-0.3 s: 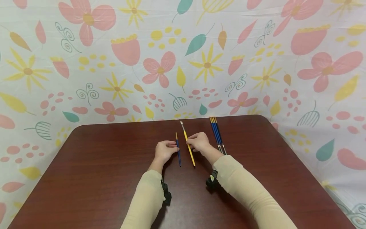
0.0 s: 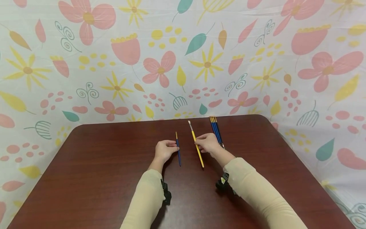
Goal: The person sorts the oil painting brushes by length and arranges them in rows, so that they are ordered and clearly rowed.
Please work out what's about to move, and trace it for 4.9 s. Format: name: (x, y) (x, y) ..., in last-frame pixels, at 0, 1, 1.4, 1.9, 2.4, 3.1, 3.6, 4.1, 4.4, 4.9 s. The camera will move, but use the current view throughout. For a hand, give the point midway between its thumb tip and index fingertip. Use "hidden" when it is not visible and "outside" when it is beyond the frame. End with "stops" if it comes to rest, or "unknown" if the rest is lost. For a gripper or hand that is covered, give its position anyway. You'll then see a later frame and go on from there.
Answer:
long yellow paintbrush: (196, 144) (224, 151) (232, 158) (233, 165) (233, 167) stops
short blue paintbrush: (178, 149) (178, 149) (179, 149) (179, 149) (179, 149) (179, 149) (179, 145) (179, 144) (181, 141) (195, 139)
left hand: (184, 145) (184, 146) (184, 145) (184, 146) (184, 145) (185, 144) (184, 142) (184, 142) (187, 141) (201, 135)
right hand: (201, 141) (229, 147) (236, 155) (238, 162) (238, 164) stops

